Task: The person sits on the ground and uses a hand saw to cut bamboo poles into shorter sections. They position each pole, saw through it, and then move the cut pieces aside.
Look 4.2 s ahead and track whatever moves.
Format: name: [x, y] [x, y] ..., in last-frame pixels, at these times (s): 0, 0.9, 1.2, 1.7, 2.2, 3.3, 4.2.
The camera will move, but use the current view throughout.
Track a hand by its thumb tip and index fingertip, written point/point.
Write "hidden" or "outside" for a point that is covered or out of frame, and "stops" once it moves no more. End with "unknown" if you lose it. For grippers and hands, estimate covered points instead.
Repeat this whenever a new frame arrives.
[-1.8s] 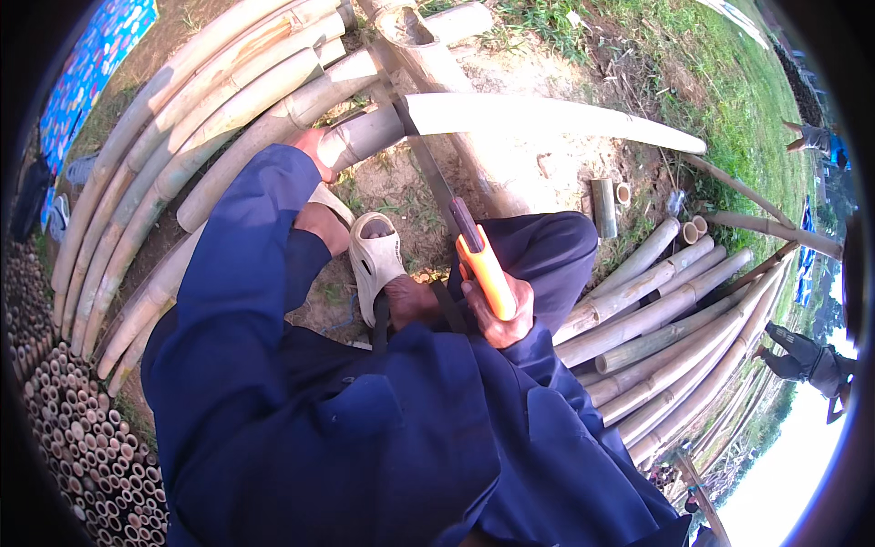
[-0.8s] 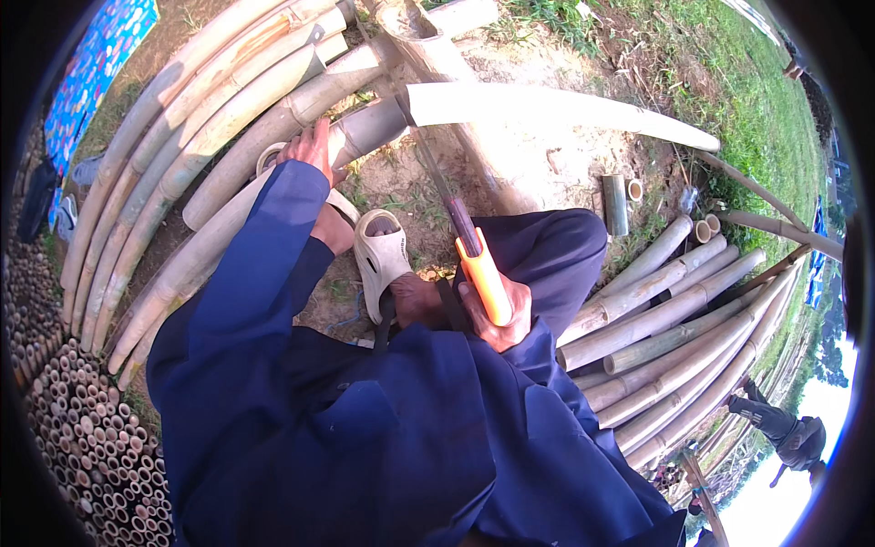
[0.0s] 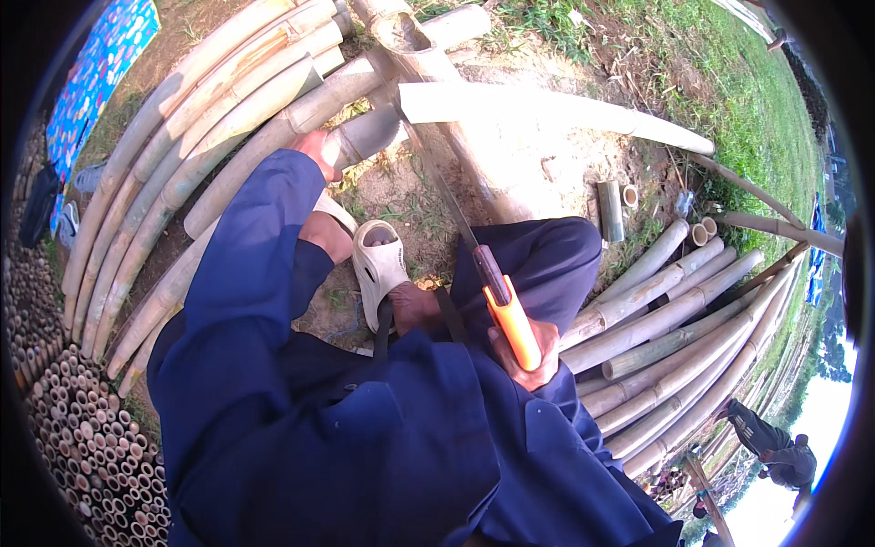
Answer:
hand saw with orange handle: [468, 232] [468, 212] [465, 218] [454, 204] [459, 195] [609, 242] [610, 252]
thick pale bamboo section: [561, 108] [566, 114] [568, 112] [561, 107] [564, 107] [597, 107] [597, 107]
thick tan bamboo pole: [186, 268] [208, 256] [205, 254] [196, 268] [200, 271] [235, 205] [185, 271]
left hand: [334, 174]/[326, 139] [348, 173]/[329, 148] [346, 176]/[336, 150] [334, 178]/[329, 158] [340, 190]/[335, 165] [322, 193]/[310, 145] [165, 234]/[107, 212]
right hand: [496, 329]/[493, 299] [474, 294]/[474, 283] [477, 300]/[478, 284] [462, 279]/[463, 274] [472, 276]/[475, 264] [586, 272]/[596, 259] [403, 141]/[369, 104]

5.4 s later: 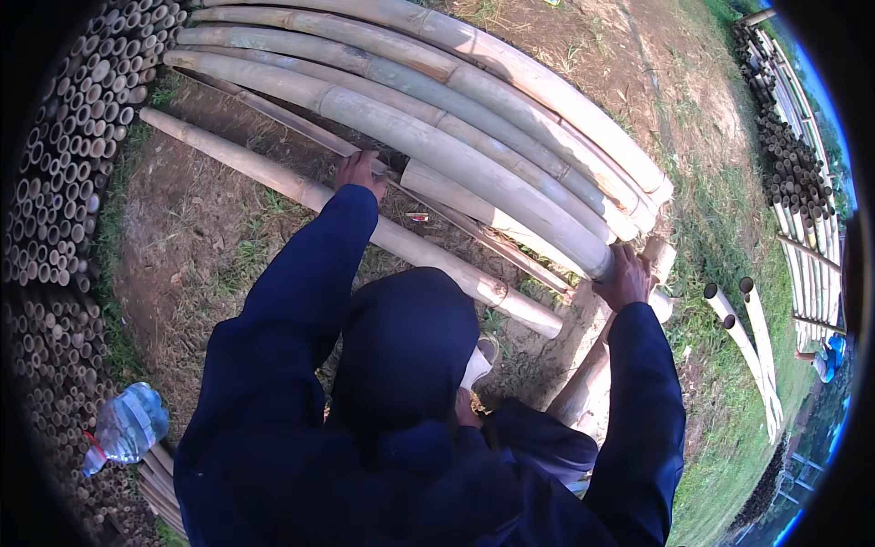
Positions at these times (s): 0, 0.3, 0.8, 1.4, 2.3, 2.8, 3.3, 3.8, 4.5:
thick pale bamboo section: [640, 406] [640, 406] [640, 406] [640, 406] [638, 407] [638, 443] [560, 538] [532, 514] [548, 518]
thick tan bamboo pole: [417, 141] [396, 133] [387, 151] [392, 208] [584, 421] stops
narrow split bamboo strip: [376, 167] [374, 166] [352, 208] [375, 227] [508, 324] stops
left hand: [387, 171]/[372, 148] [362, 192]/[366, 162] [332, 210]/[341, 185] [353, 230]/[344, 196] [383, 221]/[382, 209] [401, 158]/[413, 143] [622, 411]/[641, 393] [589, 380]/[604, 366] [579, 351]/[590, 341]
right hand: [597, 284]/[609, 251] [588, 283]/[599, 248] [569, 297]/[582, 260] [545, 342]/[554, 333] [628, 318]/[598, 312] [607, 373]/[592, 360] [467, 543]/[465, 537] [389, 503]/[388, 518] [491, 491]/[495, 515]

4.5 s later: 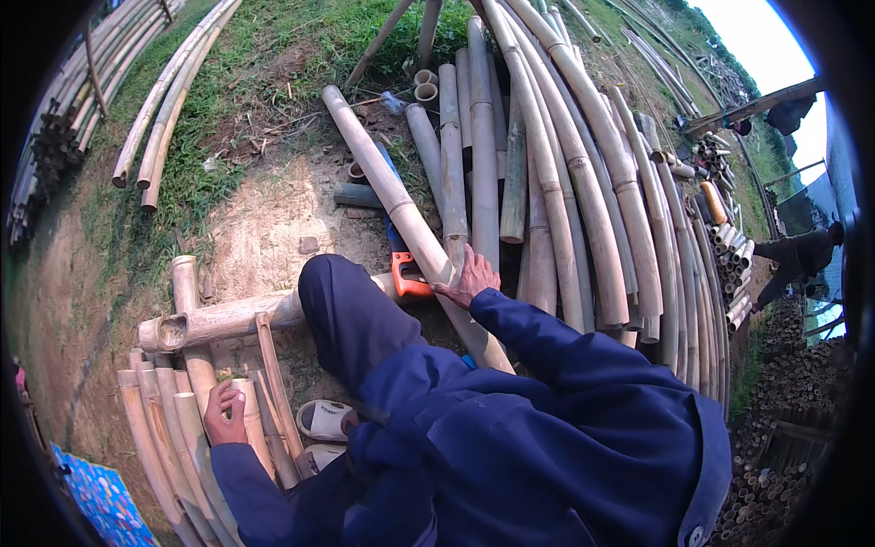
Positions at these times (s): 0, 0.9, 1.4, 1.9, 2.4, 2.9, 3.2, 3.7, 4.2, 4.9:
thick pale bamboo section: [414, 230] [480, 179] [570, 125] [598, 127] [611, 137] [618, 226] [618, 226] hidden hidden hidden
left hand: [237, 396]/[228, 383] [255, 400]/[243, 391] [240, 408]/[226, 400] [232, 423]/[222, 415] [209, 440]/[195, 430] [263, 529]/[245, 525] outside/[251, 540] outside [277, 546]/[257, 544] [205, 359]/[190, 348]
right hand: [439, 292]/[471, 251] [521, 334]/[541, 302] [585, 212]/[607, 197] [593, 178]/[607, 152] [561, 180]/[581, 148] [356, 370]/[343, 281] [312, 369]/[274, 273] [236, 391]/[215, 351] [233, 367]/[239, 353] [172, 220]/[184, 215]

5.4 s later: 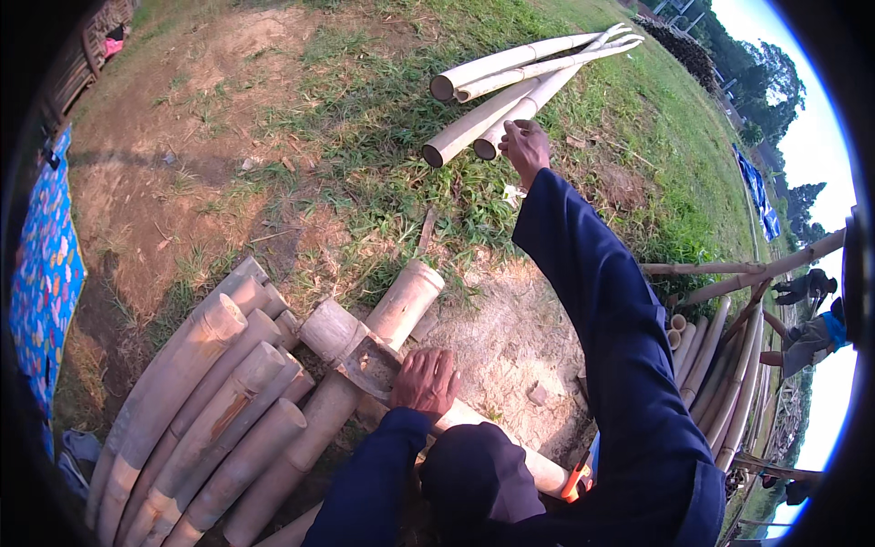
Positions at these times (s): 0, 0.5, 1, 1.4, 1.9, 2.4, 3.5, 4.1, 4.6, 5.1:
hand saw with orange handle: [585, 469] [585, 469] [585, 469] [585, 469] [585, 469] [585, 469] [602, 434] [653, 475] [650, 496] outside
long thin greenish bamboo pole: [544, 67] [538, 68] [577, 79] [627, 123] [675, 261] [619, 337] [639, 283] [640, 272] [658, 258] [612, 268]
left hand: [456, 374]/[449, 354] [442, 380]/[442, 366] [438, 378]/[441, 363] [440, 370]/[440, 363] [504, 350]/[486, 340] [446, 418]/[425, 393] [312, 455]/[287, 434] [349, 405]/[326, 384] [342, 402]/[319, 381] [304, 419]/[281, 403]
right hand: [504, 123]/[512, 125] [481, 86]/[476, 91] [542, 89]/[529, 100] [599, 167]/[596, 171] [584, 355]/[572, 357] [448, 488]/[428, 465] [580, 469]/[588, 463] [642, 507]/[649, 493] [637, 527]/[641, 512] outside

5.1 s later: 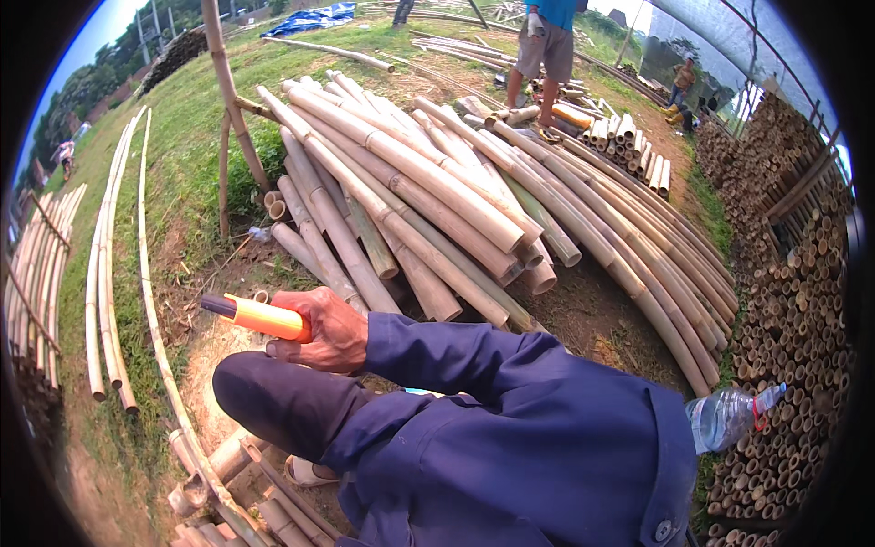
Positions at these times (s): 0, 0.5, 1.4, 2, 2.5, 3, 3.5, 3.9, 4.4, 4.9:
hand saw with orange handle: [226, 308] [202, 511] [222, 489] [233, 497] [231, 496] [230, 499] [232, 498] [222, 478] [229, 479] [238, 473]
narrow split bamboo strip: [294, 495] [294, 495] [294, 495] [337, 534] [315, 520] stops
long thin greenish bamboo pole: [153, 328] [154, 400] [160, 410] [167, 432] [167, 432] [165, 424] [165, 428] stops
left hand: [260, 532]/[252, 541] [285, 537]/[273, 542] [291, 530]/[285, 537] [313, 482]/[306, 490] [296, 517]/[285, 520] [285, 528]/[283, 530] [285, 528]/[285, 530] [278, 527]/[277, 529] stops
right hand: [278, 348]/[285, 329] [264, 470]/[260, 462] [289, 451]/[284, 444] [289, 452]/[285, 447] [292, 451]/[288, 446] [297, 459]/[293, 454] [296, 458]/[287, 453] [280, 438]/[272, 435] [289, 445]/[284, 440] [295, 442]/[284, 439]

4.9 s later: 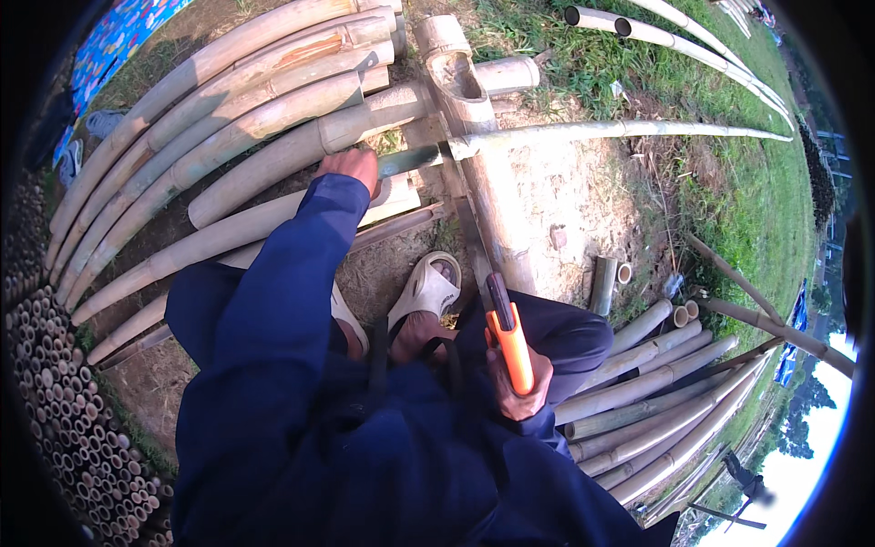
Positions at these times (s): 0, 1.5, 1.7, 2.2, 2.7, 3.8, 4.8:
hand saw with orange handle: [487, 267] [481, 251] [486, 243] [473, 197] [484, 243] [499, 269] [477, 215]
long thin greenish bamboo pole: [591, 130] [585, 137] [589, 136] [594, 130] [593, 131] [593, 139] [610, 151]
right hand: [490, 343]/[497, 321] [488, 328]/[492, 312] [490, 319]/[492, 305] [483, 285]/[483, 272] [488, 325]/[496, 305] [509, 341]/[512, 325] [482, 301]/[487, 299]

